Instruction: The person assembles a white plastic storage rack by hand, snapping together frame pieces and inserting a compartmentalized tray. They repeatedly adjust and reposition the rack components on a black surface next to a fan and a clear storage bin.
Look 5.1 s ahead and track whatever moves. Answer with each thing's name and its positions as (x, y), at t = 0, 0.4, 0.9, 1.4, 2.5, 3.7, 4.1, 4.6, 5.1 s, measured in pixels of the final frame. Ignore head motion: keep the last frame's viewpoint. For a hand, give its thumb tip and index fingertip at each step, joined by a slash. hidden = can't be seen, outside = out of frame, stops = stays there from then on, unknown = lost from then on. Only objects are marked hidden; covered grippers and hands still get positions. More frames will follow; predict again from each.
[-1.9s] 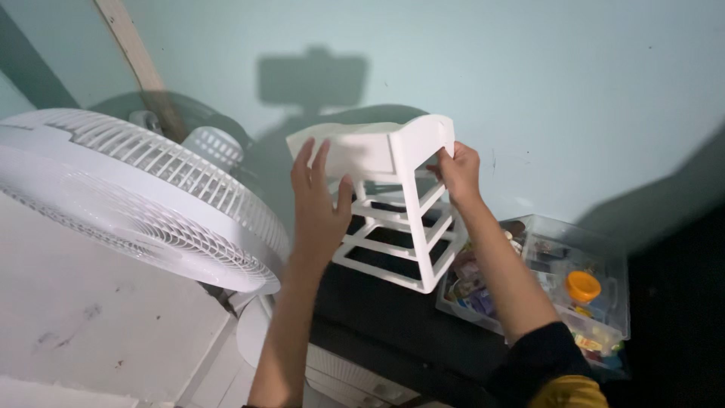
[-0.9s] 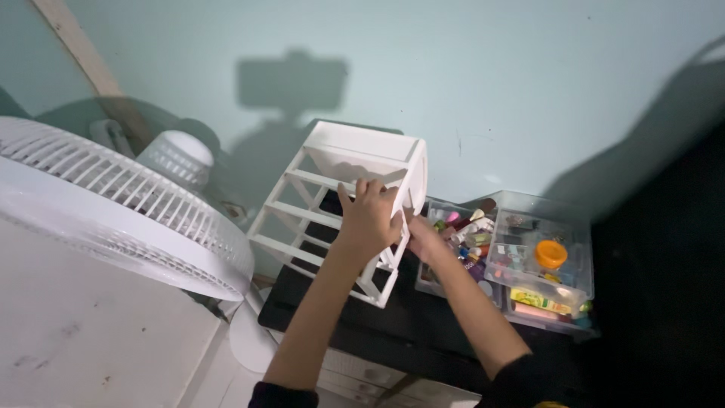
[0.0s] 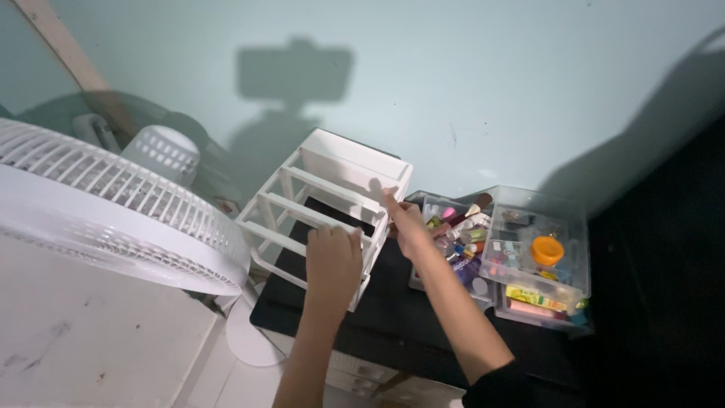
left hand: (359, 232)/(346, 242) (384, 251)/(380, 254) (385, 249)/(382, 246) (387, 246)/(378, 252) (382, 242)/(376, 237) (387, 246)/(382, 244) (389, 235)/(382, 248) (379, 244)/(377, 243) (380, 236)/(377, 238)
right hand: (387, 191)/(382, 209) (379, 205)/(369, 224) (391, 179)/(371, 203) (384, 170)/(377, 197) (396, 197)/(362, 220) (387, 223)/(390, 217) (391, 194)/(376, 217) (369, 194)/(379, 212) (320, 221)/(343, 218)

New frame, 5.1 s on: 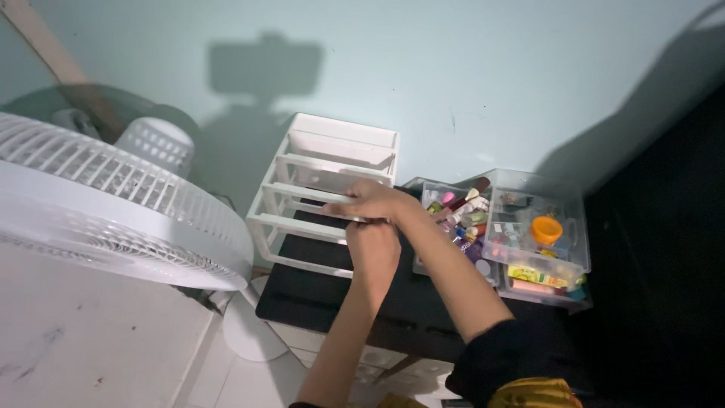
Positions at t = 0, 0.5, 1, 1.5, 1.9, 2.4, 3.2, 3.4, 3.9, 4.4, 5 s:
white plastic storage rack: (332, 177) (336, 170) (337, 169) (338, 177) (341, 175) (339, 177) (361, 206) (361, 217) (358, 244) (346, 241) (334, 246)
white four-legged frame piece: (313, 241) (313, 234) (311, 234) (315, 238) (315, 240) (315, 247) (344, 300) (345, 309) (368, 318) (390, 303) (391, 313)
left hand: (389, 223)/(385, 225) (387, 230)/(386, 232) (387, 226)/(387, 227) (392, 219)/(384, 223) (395, 229)/(380, 220) (397, 239)/(388, 239) (434, 293)/(419, 299) (435, 293)/(426, 303) (465, 287)/(440, 269) (387, 362)/(392, 343) (290, 299)/(294, 285)
right hand: (327, 209)/(349, 205) (322, 195)/(354, 204) (320, 195)/(352, 204) (410, 212)/(404, 202) (381, 211)/(381, 218) (382, 206)/(384, 220) (392, 233)/(398, 222) (403, 266)/(424, 252) (323, 324)/(354, 297) (331, 332)/(356, 309) (333, 335)/(348, 318)

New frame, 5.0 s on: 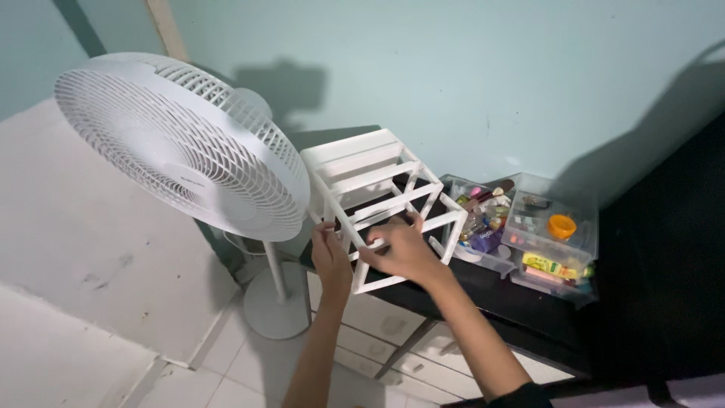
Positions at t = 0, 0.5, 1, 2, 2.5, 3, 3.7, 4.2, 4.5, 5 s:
white plastic storage rack: (372, 190) (376, 185) (373, 169) (368, 170) (366, 168) (367, 167) (374, 175) stops
white four-legged frame piece: (410, 247) (409, 240) (409, 238) (421, 219) (437, 224) (443, 237) (448, 247) (446, 258) (438, 251) (431, 238)
left hand: (330, 232)/(333, 224) (344, 215)/(345, 213) (348, 213)/(343, 199) (334, 205)/(351, 217) (352, 220)/(356, 221) (360, 224)/(348, 211) (402, 262)/(404, 249) (399, 265)/(400, 246) (393, 261)/(392, 239) (390, 248)/(388, 226)
right hand: (362, 257)/(375, 250) (342, 223)/(358, 237) (345, 219)/(357, 229) (449, 250)/(446, 242) (464, 283)/(460, 279) (491, 269)/(479, 269) (521, 256)/(504, 281) (491, 285)/(476, 306) (509, 275)/(491, 292) (500, 269)/(487, 267)

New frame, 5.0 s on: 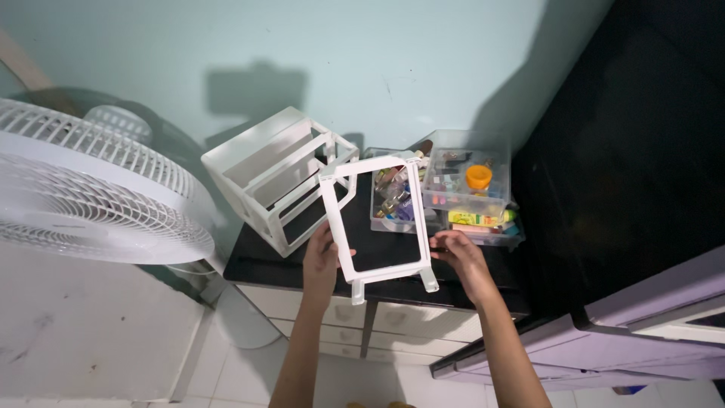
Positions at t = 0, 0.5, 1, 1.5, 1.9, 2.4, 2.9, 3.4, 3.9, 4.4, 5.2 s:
white four-legged frame piece: (376, 223) (383, 217) (391, 227) (355, 297) (346, 292) (405, 227) (436, 141) (466, 162) (467, 167) (482, 166) (482, 166)
left hand: (337, 243)/(331, 221) (335, 240)/(330, 216) (329, 242)/(330, 223) (355, 256)/(352, 232) (363, 249)/(356, 225) (367, 244)/(367, 231) (399, 206)/(385, 176) (436, 192)/(435, 190) (440, 201)/(433, 186) (332, 209)/(326, 204) (276, 232)/(264, 220)
right hand: (449, 238)/(437, 238) (425, 267)/(418, 252) (422, 258)/(413, 248) (406, 251)/(399, 237) (404, 255)/(398, 238) (423, 238)/(418, 233) (464, 206)/(449, 219) (512, 190)/(495, 214) (518, 191)/(499, 217) (462, 233)/(450, 256) (270, 216)/(286, 220)

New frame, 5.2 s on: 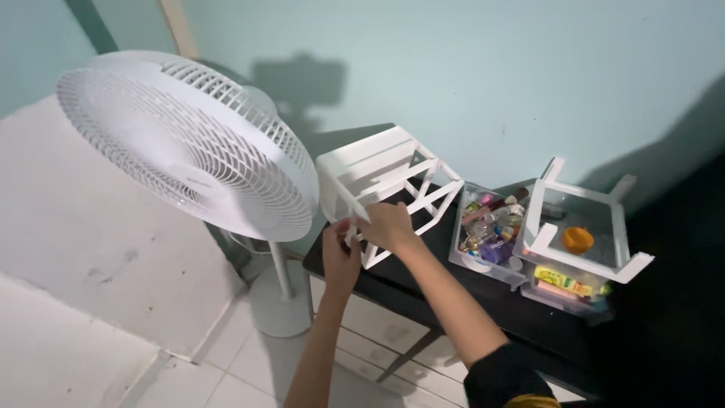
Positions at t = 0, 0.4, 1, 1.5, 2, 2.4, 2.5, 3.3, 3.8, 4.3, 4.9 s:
white plastic storage rack: (385, 190) (392, 194) (396, 197) (397, 192) (393, 187) (396, 193) (396, 193) (404, 201) (408, 187) (415, 181) (389, 210)
left hand: (354, 237)/(346, 222) (365, 209)/(369, 205) (366, 209)/(366, 209) (371, 220)/(375, 215) (344, 240)/(338, 227) (360, 234)/(360, 228) (358, 231)/(365, 223) (358, 238)/(369, 227) (362, 210)/(351, 202) (398, 169)/(377, 143) (428, 179)/(437, 163)
right hand: (353, 219)/(365, 227) (358, 226)/(371, 225) (361, 227)/(375, 223) (375, 256)/(402, 245) (363, 254)/(367, 253) (358, 250)/(368, 252) (356, 251)/(367, 252) (351, 252)/(364, 253) (364, 219)/(369, 223) (423, 154)/(424, 179) (474, 187)/(441, 202)

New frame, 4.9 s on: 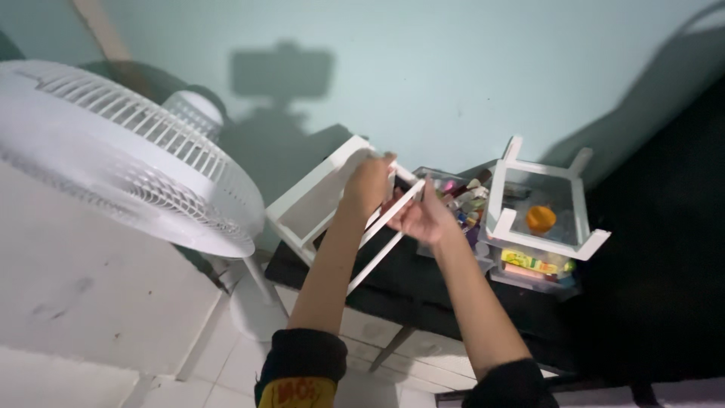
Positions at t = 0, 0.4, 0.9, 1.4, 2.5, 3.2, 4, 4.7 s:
white plastic storage rack: (343, 210) (338, 226) (328, 228) (327, 225) (327, 224) (330, 225) (338, 222) (339, 223)
left hand: (384, 172)/(392, 154) (393, 193)/(393, 187) (398, 193)/(372, 186) (394, 193)/(375, 196) (392, 181)/(390, 185) (392, 179)/(392, 188) (389, 210)/(387, 205) (392, 209)/(392, 200)
right hand: (432, 176)/(398, 195) (410, 197)/(426, 205) (384, 220)/(377, 226) (382, 219)/(378, 226) (386, 223)/(382, 225) (387, 225)/(384, 230) (395, 213)/(388, 223) (396, 207)/(391, 223)

